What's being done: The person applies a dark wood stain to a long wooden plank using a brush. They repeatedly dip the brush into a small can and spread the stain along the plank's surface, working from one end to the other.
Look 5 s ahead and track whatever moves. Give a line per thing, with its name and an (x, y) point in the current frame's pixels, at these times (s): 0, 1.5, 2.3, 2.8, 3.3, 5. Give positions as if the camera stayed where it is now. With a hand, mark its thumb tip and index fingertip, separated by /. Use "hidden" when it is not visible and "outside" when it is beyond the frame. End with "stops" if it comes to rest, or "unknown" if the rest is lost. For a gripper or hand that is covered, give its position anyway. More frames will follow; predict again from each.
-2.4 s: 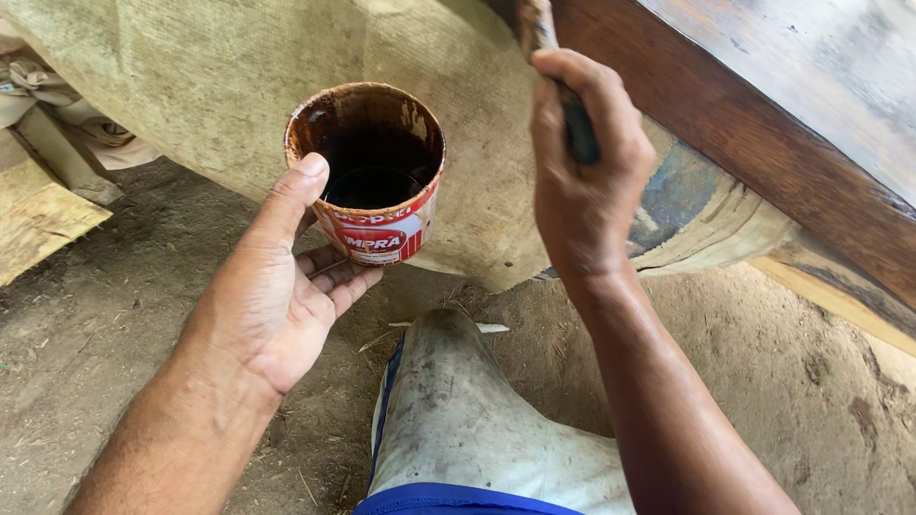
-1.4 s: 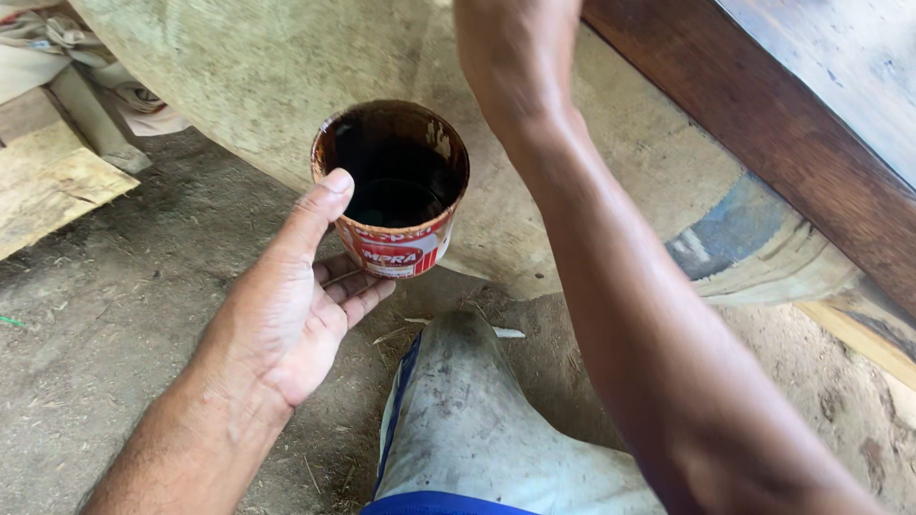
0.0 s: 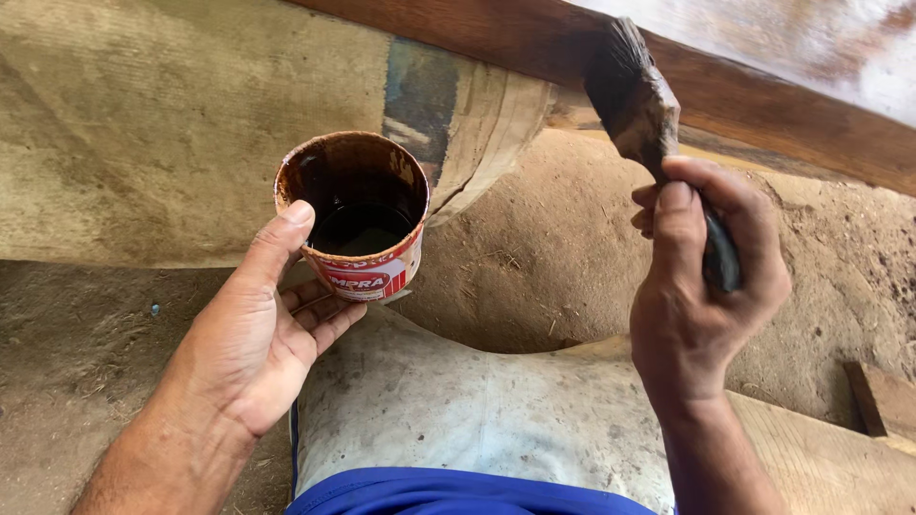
small red and white stain can: (353, 215) (472, 241) (490, 250) (488, 250) (486, 250) (480, 251)
paintbrush with dark handle: (661, 150) (900, 196) (787, 95) hidden hidden (821, 145)
left hand: (292, 215)/(330, 224) (438, 233)/(441, 240) (450, 244)/(452, 254) (453, 243)/(456, 251) (450, 240)/(451, 249) (445, 242)/(445, 250)
right hand: (654, 174)/(646, 160) (869, 212)/(859, 202) (892, 53)/(860, 102) unknown

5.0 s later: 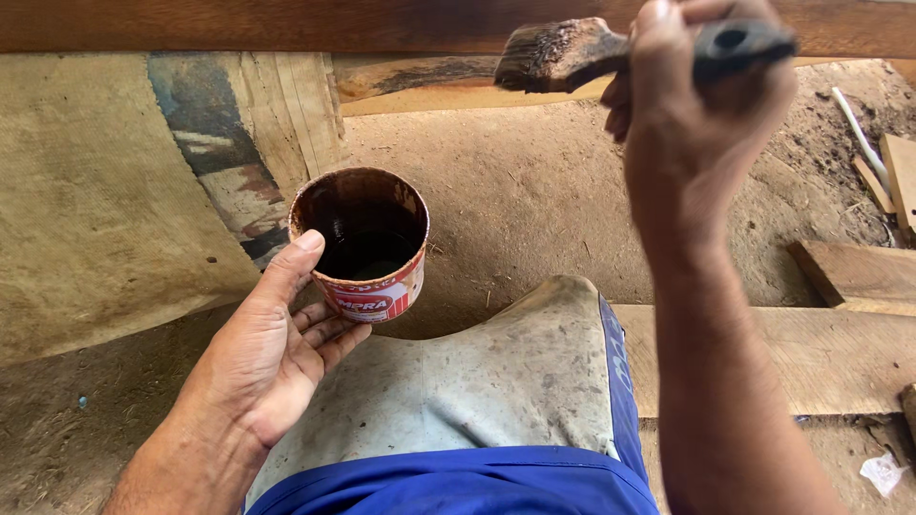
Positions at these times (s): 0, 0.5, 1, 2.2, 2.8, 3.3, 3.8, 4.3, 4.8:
small red and white stain can: (361, 243) (361, 245) (359, 246) (353, 253) (374, 250) (367, 260) (401, 257) (437, 259) (428, 256)
paintbrush with dark handle: (630, 53) outside hidden (666, 57) (762, 74) (372, 41) (843, 99) (731, 103) (901, 137)
left hand: (306, 243)/(333, 252) (306, 246)/(334, 252) (304, 243)/(333, 253) (300, 240)/(333, 253) (322, 241)/(348, 261) (318, 250)/(341, 273) (356, 246)/(374, 269) (402, 240)/(410, 257) (394, 243)/(394, 265)
right hand: (659, 23)/(649, 35) outside unknown

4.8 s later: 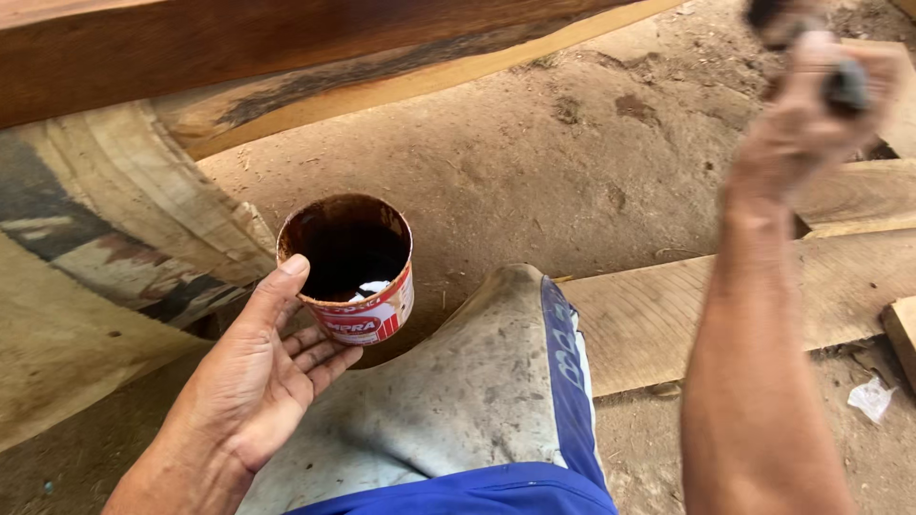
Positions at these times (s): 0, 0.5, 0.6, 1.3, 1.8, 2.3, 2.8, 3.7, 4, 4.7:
small red and white stain can: (346, 267) (396, 256) (397, 252) (415, 254) (419, 252) (402, 276) (489, 294) (659, 267) (676, 265) (675, 258)
paintbrush with dark handle: (809, 43) (775, 12) outside outside outside (858, 170) (608, 276) (712, 265) (722, 277) (731, 270)
left hand: (294, 266)/(318, 282) (342, 247)/(362, 263) (348, 245)/(371, 258) (369, 241)/(379, 262) (373, 243)/(386, 261) (352, 269)/(363, 290) (446, 281)/(461, 288) (627, 262)/(585, 243) (652, 247)/(609, 240) (655, 241)/(626, 240)
right hand: (820, 26)/(845, 35) (785, 15)/(793, 30) outside/(881, 13) outside/(799, 3) (692, 2)/(698, 10) outside (625, 256)/(614, 245) (705, 278)/(715, 259) (728, 280)/(738, 262) (725, 269)/(729, 259)

